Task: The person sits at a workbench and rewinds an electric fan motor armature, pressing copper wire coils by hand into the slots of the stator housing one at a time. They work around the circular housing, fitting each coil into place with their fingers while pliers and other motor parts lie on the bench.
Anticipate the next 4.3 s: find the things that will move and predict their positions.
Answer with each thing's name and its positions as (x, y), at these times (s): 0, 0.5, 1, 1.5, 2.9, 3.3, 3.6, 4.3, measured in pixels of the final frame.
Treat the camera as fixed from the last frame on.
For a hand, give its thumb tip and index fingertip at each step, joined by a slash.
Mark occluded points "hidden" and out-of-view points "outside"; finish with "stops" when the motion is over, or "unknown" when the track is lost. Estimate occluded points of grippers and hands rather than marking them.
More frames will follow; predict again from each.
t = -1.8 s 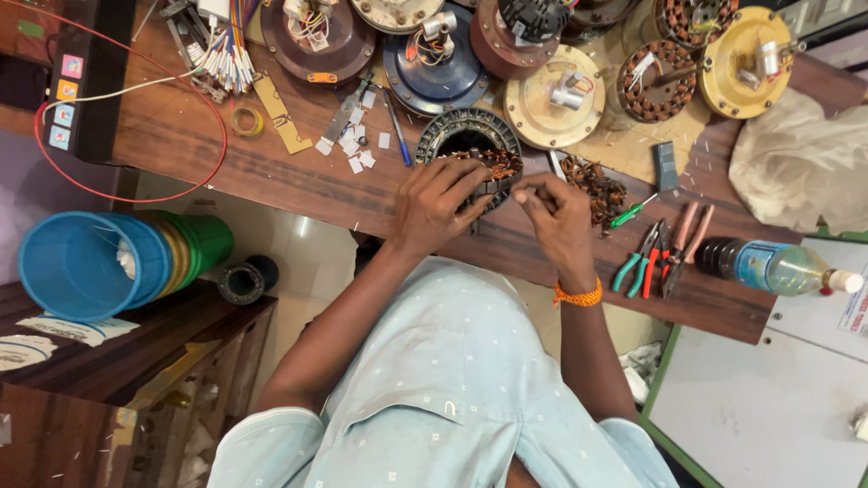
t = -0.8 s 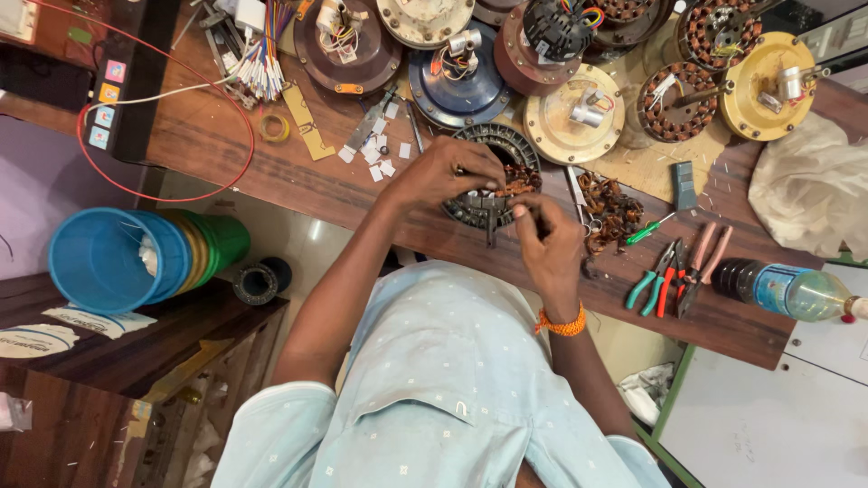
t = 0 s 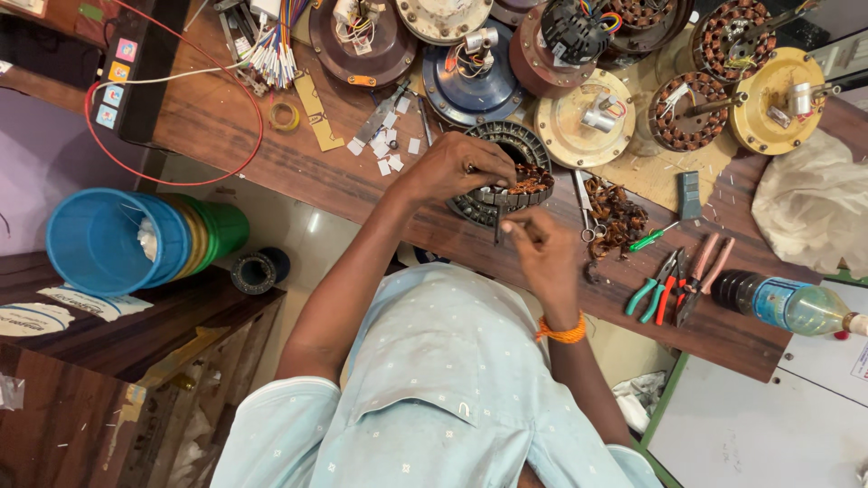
left hand: (501, 185)/(515, 177) (517, 215)/(522, 182) (528, 203)/(516, 178) (501, 188)/(511, 178) (511, 191)/(517, 180) (495, 192)/(507, 179) (498, 192)/(509, 179) (519, 213)/(517, 188)
right hand: (511, 227)/(509, 225) (548, 215)/(547, 211) (532, 165)/(537, 165) (516, 209)/(521, 206) (528, 181)/(540, 184) (499, 218)/(495, 223) (499, 222)/(494, 222) (537, 193)/(539, 190)

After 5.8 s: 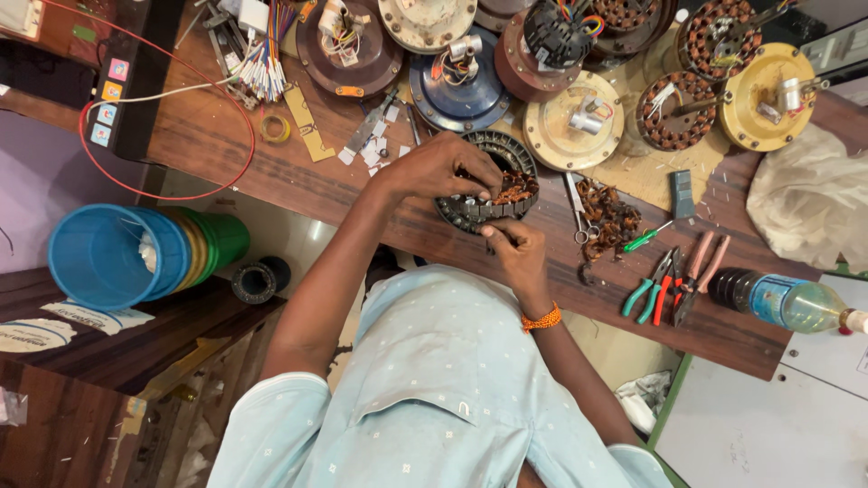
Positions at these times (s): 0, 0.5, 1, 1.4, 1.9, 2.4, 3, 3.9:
left hand: (485, 201)/(496, 188) (508, 221)/(508, 190) (501, 217)/(503, 187) (504, 206)/(513, 174) (508, 211)/(509, 177) (510, 207)/(510, 175) (508, 185)/(500, 162) (508, 200)/(511, 182)
right hand: (486, 229)/(483, 230) (530, 225)/(529, 222) (519, 195)/(522, 187) (526, 180)/(529, 176) (525, 196)/(533, 194) (531, 188)/(537, 186) (509, 166)/(516, 160) (511, 229)/(509, 232)

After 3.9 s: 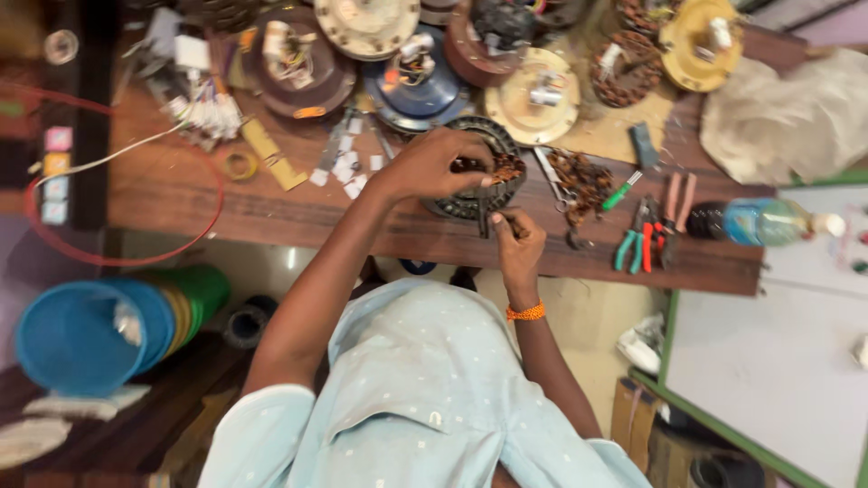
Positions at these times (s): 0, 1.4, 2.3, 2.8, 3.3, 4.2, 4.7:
fan stator with copper coils and shaft: (483, 182) (466, 170) (470, 170) (476, 172) (473, 174) stops
left hand: (485, 186)/(484, 169) (488, 172)/(465, 151) (469, 165)/(474, 151) (480, 167)/(487, 153) (472, 170)/(480, 154) (484, 191)/(479, 164) (487, 158)/(489, 148)
right hand: (493, 213)/(491, 217) (482, 134)/(487, 129) (484, 183)/(491, 186) (486, 192)/(489, 193) (476, 197)/(476, 193) (497, 167)/(500, 162) (493, 147)/(505, 142)

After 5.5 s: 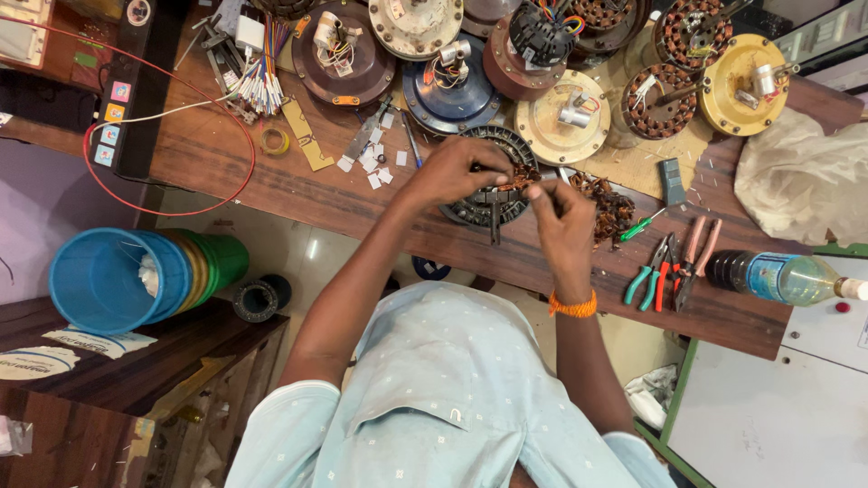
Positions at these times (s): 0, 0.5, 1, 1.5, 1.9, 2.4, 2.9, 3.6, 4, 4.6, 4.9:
left hand: (504, 181)/(512, 172) (497, 184)/(505, 171) (506, 202)/(504, 178) (505, 200)/(497, 174) (507, 197)/(498, 169) (514, 172)/(516, 156) (489, 186)/(498, 174) (509, 208)/(503, 177) (510, 202)/(501, 173) (486, 186)/(494, 176) (486, 186)/(497, 176)
right hand: (528, 188)/(527, 193) (503, 213)/(502, 222) (524, 182)/(528, 179) (523, 191)/(526, 181) (516, 173)/(518, 166) (510, 154)/(519, 149) (492, 215)/(496, 225) (539, 203)/(538, 200) (514, 163)/(520, 159) (501, 189)/(509, 187) (497, 221)/(501, 224)

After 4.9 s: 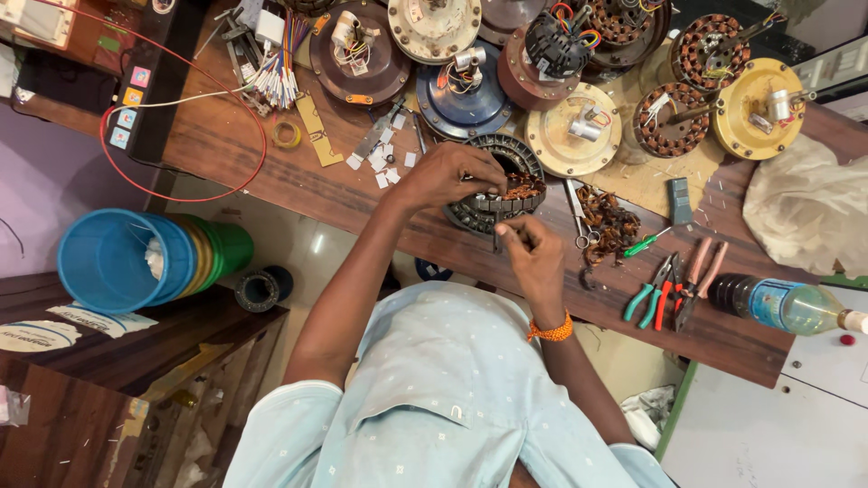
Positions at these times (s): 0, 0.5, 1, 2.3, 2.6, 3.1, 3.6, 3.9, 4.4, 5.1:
left hand: (492, 193)/(504, 184) (518, 216)/(513, 191) (516, 210)/(512, 182) (513, 206)/(504, 182) (511, 204)/(503, 180) (512, 204)/(502, 180) (511, 203)/(501, 179) (514, 186)/(502, 161) (498, 185)/(507, 172) (508, 208)/(508, 184)
right hand: (501, 228)/(505, 232) (540, 211)/(543, 210) (531, 179)/(536, 174) (529, 192)/(534, 184) (528, 182)/(532, 177) (527, 185)/(534, 184) (517, 166)/(524, 165) (514, 159)/(521, 156) (518, 199)/(528, 199) (525, 220)/(525, 223)

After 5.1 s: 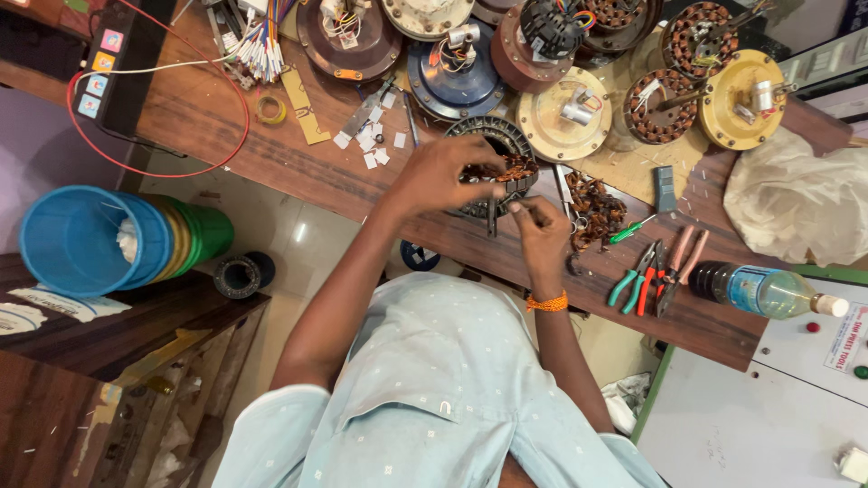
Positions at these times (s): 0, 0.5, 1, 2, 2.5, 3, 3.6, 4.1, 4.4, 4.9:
left hand: (498, 191)/(499, 167) (507, 194)/(502, 168) (513, 164)/(513, 150) (493, 201)/(493, 175) (506, 196)/(500, 169) (510, 171)/(513, 159) (488, 184)/(495, 170) (504, 201)/(500, 173) (501, 196)/(497, 167) (492, 169)/(498, 158)
right hand: (514, 205)/(514, 209) (526, 176)/(531, 172) (517, 141)/(526, 136) (515, 204)/(513, 208) (521, 175)/(523, 169) (517, 148)/(528, 144) (494, 209)/(498, 221) (529, 186)/(531, 181) (513, 169)/(514, 162) (499, 162)/(510, 157)

